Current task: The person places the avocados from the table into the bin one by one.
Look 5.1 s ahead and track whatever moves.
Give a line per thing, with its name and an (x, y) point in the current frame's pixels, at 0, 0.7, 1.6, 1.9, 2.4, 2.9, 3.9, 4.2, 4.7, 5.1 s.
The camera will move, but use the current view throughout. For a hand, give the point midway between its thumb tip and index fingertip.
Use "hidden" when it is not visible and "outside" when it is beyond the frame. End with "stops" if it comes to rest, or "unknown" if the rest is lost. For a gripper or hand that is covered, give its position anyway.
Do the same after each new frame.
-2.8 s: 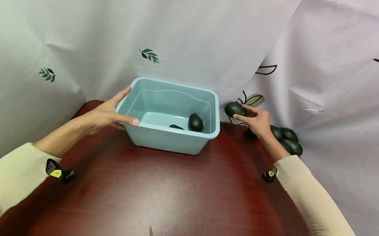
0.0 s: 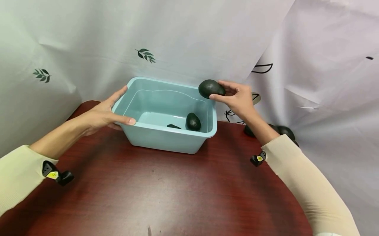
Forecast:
dark green avocado: (211, 89) (198, 89) (159, 124) stops
right hand: (212, 88) (198, 88) (201, 92) (203, 92) (206, 93) (214, 92) (228, 97) (231, 99) (237, 101) (242, 104)

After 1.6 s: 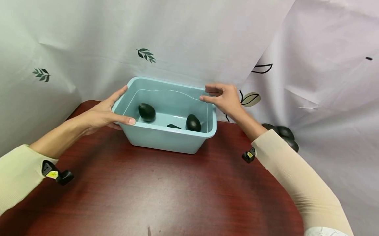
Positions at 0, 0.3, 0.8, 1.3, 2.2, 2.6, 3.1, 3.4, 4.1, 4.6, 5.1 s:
right hand: (201, 92) (203, 92) (206, 93) (214, 92) (228, 97) (231, 99) (237, 101) (241, 104) (248, 109) (253, 113) (256, 119)

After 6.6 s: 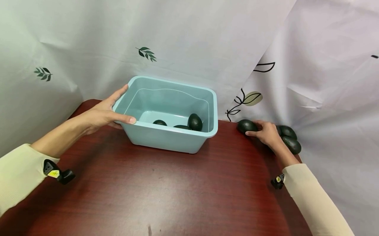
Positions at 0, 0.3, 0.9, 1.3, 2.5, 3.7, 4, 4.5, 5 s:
dark green avocado: (248, 127) (246, 127) (245, 125) (244, 121) (236, 111) (234, 105) (233, 101) (229, 97) (227, 93)
right hand: (248, 127) (247, 126) (246, 124) (245, 120) (237, 111) (235, 105) (234, 102) (230, 98) (228, 93)

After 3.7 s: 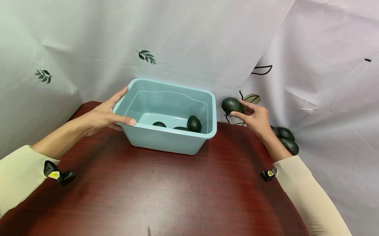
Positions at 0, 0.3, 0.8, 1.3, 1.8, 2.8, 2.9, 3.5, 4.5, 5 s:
dark green avocado: (233, 106) (231, 103) (228, 99) (226, 95) (223, 91) (208, 88) (206, 88) (151, 117) stops
right hand: (234, 107) (233, 103) (228, 100) (227, 95) (224, 90) (208, 88) (207, 88) (201, 90) (215, 95) (220, 99)

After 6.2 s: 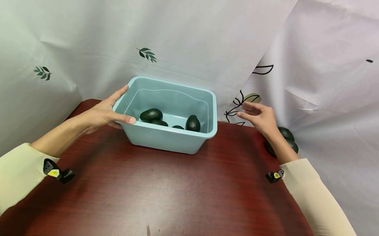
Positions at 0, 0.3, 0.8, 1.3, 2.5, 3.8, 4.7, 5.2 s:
dark green avocado: (270, 148) (270, 148) (270, 148) (270, 148) (270, 148) (267, 143) (259, 133) (254, 129)
right hand: (240, 108) (244, 110) (253, 117) (260, 124) (280, 141) (270, 145) (260, 135) (256, 131)

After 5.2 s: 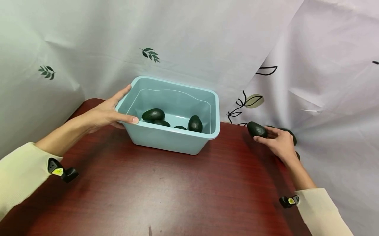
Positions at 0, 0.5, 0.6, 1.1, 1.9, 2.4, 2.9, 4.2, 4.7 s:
dark green avocado: (257, 130) (255, 129) (255, 128) (254, 128) (255, 128) (254, 125) (251, 121) (236, 103) (232, 98)
right hand: (258, 132) (256, 131) (255, 131) (254, 131) (256, 130) (255, 127) (253, 123) (237, 104) (232, 99)

